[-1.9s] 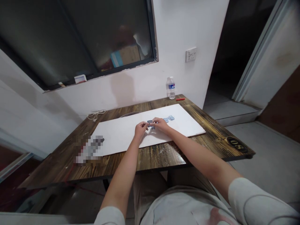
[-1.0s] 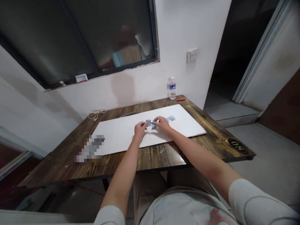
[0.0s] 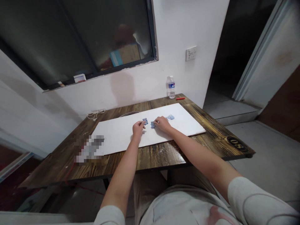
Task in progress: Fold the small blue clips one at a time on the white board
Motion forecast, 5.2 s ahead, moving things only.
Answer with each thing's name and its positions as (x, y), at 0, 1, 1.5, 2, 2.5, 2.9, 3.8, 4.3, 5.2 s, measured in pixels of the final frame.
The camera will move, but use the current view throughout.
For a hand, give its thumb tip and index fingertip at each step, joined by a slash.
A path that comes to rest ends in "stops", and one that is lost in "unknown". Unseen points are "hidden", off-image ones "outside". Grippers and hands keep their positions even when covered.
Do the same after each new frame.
right hand: (154, 122)/(154, 124) (149, 122)/(152, 123) (150, 122)/(152, 122) (149, 124)/(153, 124) (150, 122)/(154, 124) (151, 121)/(152, 119) (159, 116)/(158, 117) (161, 115)/(160, 117) (151, 124)/(151, 124)

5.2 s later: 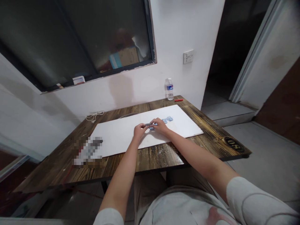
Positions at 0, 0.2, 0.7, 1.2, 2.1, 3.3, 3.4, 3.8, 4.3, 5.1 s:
stack of small blue clips: (148, 126) (148, 126) (148, 125) (154, 136) (154, 138) hidden hidden hidden hidden hidden
small blue clip: (156, 124) (156, 124) (156, 124) (156, 124) (156, 124) (156, 124) (156, 124) (156, 124) (155, 128) (154, 136)
small blue clip: (151, 129) (151, 129) (151, 129) (151, 129) (151, 127) (153, 136) (154, 137) (154, 137) (154, 137) hidden
left hand: (149, 126)/(147, 128) (150, 126)/(148, 127) (149, 126)/(147, 126) (157, 137)/(156, 136) (146, 124)/(148, 127) (141, 122)/(143, 125) stops
right hand: (150, 125)/(150, 126) (150, 125)/(150, 126) (148, 126)/(149, 127) (159, 134)/(157, 137) (152, 129)/(152, 129) (155, 138)/(154, 138) (156, 139)/(155, 138) (158, 126)/(157, 125) (159, 124)/(155, 121) (154, 132)/(152, 132)

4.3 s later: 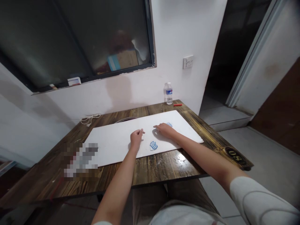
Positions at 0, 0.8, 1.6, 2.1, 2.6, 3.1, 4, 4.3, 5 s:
small blue clip: (164, 127) (164, 127) (164, 127) (164, 127) (163, 127) (164, 127) (153, 144) stops
small blue clip: (155, 135) (153, 144) (153, 146) hidden hidden hidden hidden hidden hidden
right hand: (159, 130)/(154, 127) (154, 140)/(152, 139) (158, 134)/(158, 135) (152, 147)/(152, 144) (164, 129)/(163, 129) (165, 127)/(164, 128) (151, 137)/(151, 140) (167, 126)/(167, 124) (169, 125)/(165, 121)

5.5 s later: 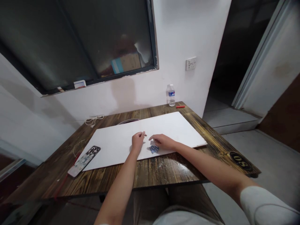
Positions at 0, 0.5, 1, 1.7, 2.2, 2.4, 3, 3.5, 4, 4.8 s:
left hand: (145, 131)/(146, 136) (145, 132)/(146, 136) (153, 139)/(154, 139) (154, 142)/(158, 141) (159, 128)/(162, 126) (160, 140)/(165, 135) (158, 127)/(160, 125) (154, 128)/(156, 130) (161, 137)/(163, 128) (161, 136)/(163, 128)
right hand: (156, 142)/(149, 141) (154, 151)/(150, 143) (159, 128)/(157, 131) (159, 127)/(156, 132) (163, 123)/(161, 128) (167, 120)/(164, 124) (167, 120)/(163, 124) (163, 123)/(164, 129) (163, 124)/(159, 125) (163, 125)/(162, 130)

